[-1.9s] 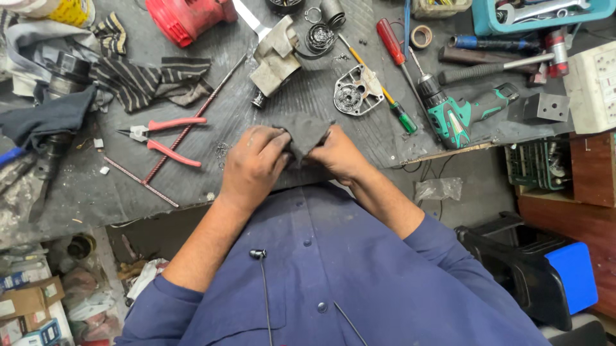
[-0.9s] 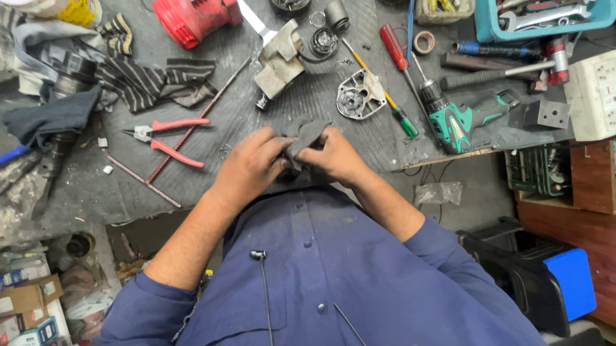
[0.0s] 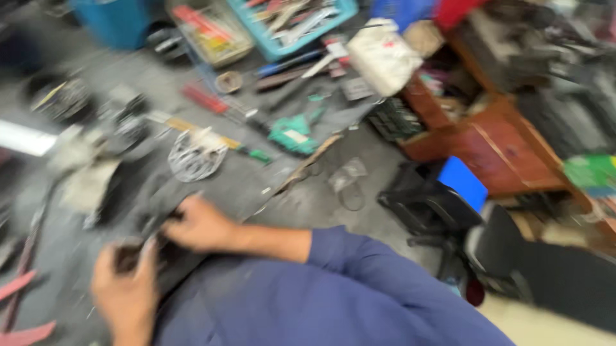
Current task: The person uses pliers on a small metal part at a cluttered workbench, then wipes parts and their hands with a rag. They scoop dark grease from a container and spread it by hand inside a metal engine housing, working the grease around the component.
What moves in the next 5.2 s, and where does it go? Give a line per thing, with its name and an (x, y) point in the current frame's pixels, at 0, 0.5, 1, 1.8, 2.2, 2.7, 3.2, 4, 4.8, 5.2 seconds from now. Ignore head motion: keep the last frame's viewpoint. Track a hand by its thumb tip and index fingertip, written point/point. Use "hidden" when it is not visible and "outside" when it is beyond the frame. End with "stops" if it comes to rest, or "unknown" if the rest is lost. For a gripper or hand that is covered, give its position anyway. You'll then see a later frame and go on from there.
dark grey wiping rag: (159, 216) (170, 242) (167, 225) (183, 202) (203, 187) (178, 243) (160, 259) stops
grooved steel cylinder: (152, 233) (152, 240) (152, 247) (5, 216) outside stops
small dark piston: (91, 220) (91, 220) (91, 220) (91, 220) (91, 220) (91, 220) (90, 216) (77, 250) (85, 255) (82, 261)
small metal connecting rod: hidden hidden hidden hidden hidden hidden hidden (95, 232) (106, 243) (106, 250)
left hand: (151, 242)/(139, 243) (168, 246)/(168, 240) (151, 261)/(133, 245) (22, 216)/outside (45, 228)/(7, 216) (132, 275)/(125, 260) (112, 222)/(80, 215) (96, 256)/(67, 249) (91, 268)/(81, 247) (86, 274)/(76, 251)
right hand: (161, 225)/(152, 218) (171, 234)/(167, 224) (172, 239)/(172, 236) (180, 203)/(145, 189) (208, 172)/(177, 176) (172, 206)/(170, 200) (131, 174)/(109, 152) (119, 227)/(90, 205) (120, 246)/(106, 236) (117, 252)/(104, 243)

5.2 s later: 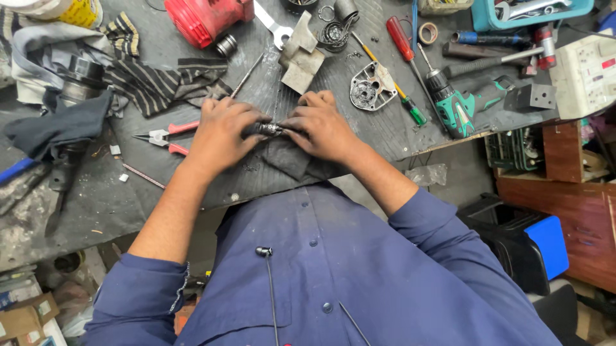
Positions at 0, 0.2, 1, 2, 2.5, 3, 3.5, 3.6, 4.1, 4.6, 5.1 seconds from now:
red-handled pliers: (173, 138) (173, 138) (173, 138) (173, 138) (191, 140) (253, 109) (264, 121) (261, 120) (262, 113) (156, 93) (156, 107)
small dark piston: (267, 129) (267, 124) (277, 128) (276, 126) (274, 128) (268, 128) (274, 130) (273, 128) (274, 127) (271, 121) (265, 115)
small metal connecting rod: (282, 130) (283, 125) hidden hidden hidden hidden hidden hidden hidden (283, 123) (291, 116)
left hand: (260, 140)/(265, 119) (260, 137)/(264, 115) (265, 133)/(274, 118) (175, 93)/(179, 91) (184, 127)/(188, 117) (256, 127)/(233, 117) (266, 133)/(251, 123) (261, 129)/(251, 120) (268, 127)/(251, 119) (174, 102)/(157, 81) (275, 142)/(275, 124)
right hand: (288, 135)/(284, 123) (289, 133)/(283, 121) (288, 137)/(288, 119) (289, 131)/(286, 117) (288, 133)/(284, 119) (283, 134)/(279, 120) (285, 135)/(281, 122) (284, 135)/(281, 121) (282, 131)/(279, 117) (284, 124)/(283, 111) (296, 122)/(293, 101)

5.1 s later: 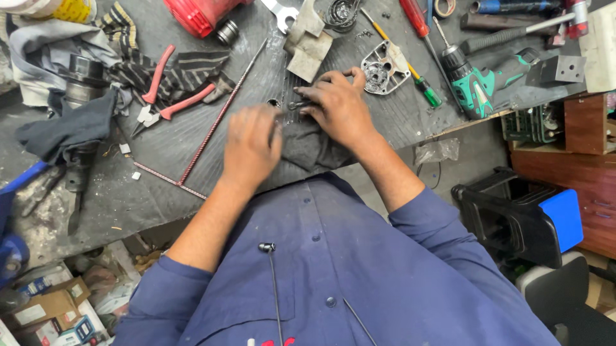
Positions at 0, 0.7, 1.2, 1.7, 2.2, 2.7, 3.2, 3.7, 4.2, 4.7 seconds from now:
dark grey wiping rag: (310, 147) (327, 130) (317, 143) (335, 195) (290, 219) (273, 206) (277, 220) (302, 208) (313, 187) (254, 151)
left hand: (284, 133)/(283, 115) (299, 127)/(297, 130) (281, 147)/(272, 153) (318, 213)/(303, 193) (284, 228)/(285, 218) (272, 233)/(272, 217) (268, 192)/(278, 193) (318, 229)/(320, 201) (321, 215)/(312, 184) (231, 167)/(236, 139)
right hand: (304, 111)/(300, 89) (337, 151)/(346, 106) (363, 130)/(370, 122) (359, 200)/(364, 189) (303, 184)/(303, 158) (348, 208)/(278, 208) (283, 276)/(278, 225) (320, 176)/(312, 173) (354, 178)/(298, 179) (314, 114)/(314, 98)

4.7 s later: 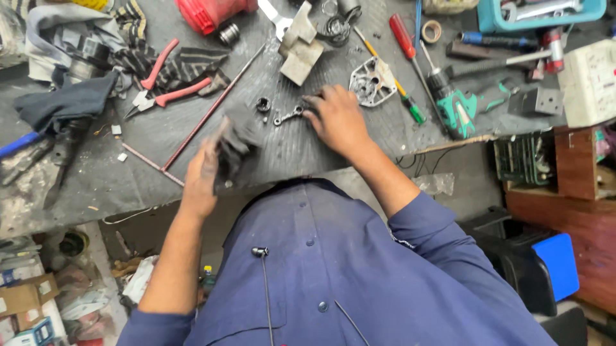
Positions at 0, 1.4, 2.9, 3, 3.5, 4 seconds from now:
dark grey wiping rag: (239, 141) (277, 146) (302, 154) (302, 154) (304, 156) (305, 134)
small metal connecting rod: (288, 116) (319, 129) (319, 131) (318, 130) (317, 151) (321, 137)
left hand: (213, 151)/(223, 128) (272, 142)/(263, 132) (301, 140)/(300, 131) (299, 130)/(297, 131) (305, 158)/(294, 154) (292, 96)/(295, 119)
right hand: (302, 115)/(303, 100) (335, 134)/(347, 107) (324, 136)/(338, 120) (320, 137)/(335, 122) (324, 155)/(338, 125) (318, 145)/(342, 137)

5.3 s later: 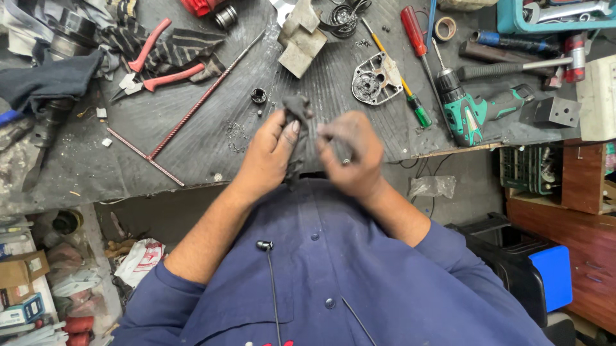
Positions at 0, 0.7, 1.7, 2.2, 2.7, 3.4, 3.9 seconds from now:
dark grey wiping rag: (298, 135) (300, 159) (281, 132) (256, 127) (242, 129) (194, 137) (200, 145)
small metal connecting rod: (316, 135) (306, 147) (296, 145) (295, 136) (270, 143) (226, 31) (218, 26)
left hand: (297, 126)/(307, 118) (289, 133)/(291, 134) (280, 113)/(273, 108) (231, 118)/(250, 93) (239, 118)/(232, 121) (185, 124)/(179, 116) (185, 126)/(201, 124)
right hand: (317, 139)/(317, 125) (315, 140)/(320, 136) (302, 149)/(307, 144) (312, 142)/(313, 141) (290, 143)/(294, 138) (245, 22)/(241, 12) (236, 146)/(239, 112)

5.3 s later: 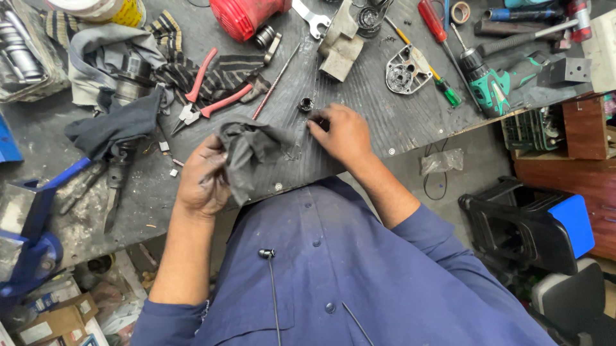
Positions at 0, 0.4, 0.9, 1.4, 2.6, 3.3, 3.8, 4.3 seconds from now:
dark grey wiping rag: (250, 151) (276, 138) (278, 146) (274, 148) (262, 154) (278, 156) (287, 150) (287, 150)
small steel pin: (309, 121) (293, 143) hidden hidden (243, 146) (254, 139) hidden hidden
left hand: (226, 150)/(235, 133) (278, 147)/(276, 135) (279, 144)/(286, 144) (281, 151)/(280, 145) (260, 183)/(269, 163) (259, 145)/(245, 137) (280, 64)/(265, 53) (287, 178)/(273, 161)
right hand: (310, 125)/(315, 119) (303, 142)/(306, 131) (291, 154)/(289, 134) (286, 154)/(283, 139) (281, 173)/(268, 150) (294, 170)/(296, 160) (294, 169)/(296, 161) (308, 136)/(314, 116)

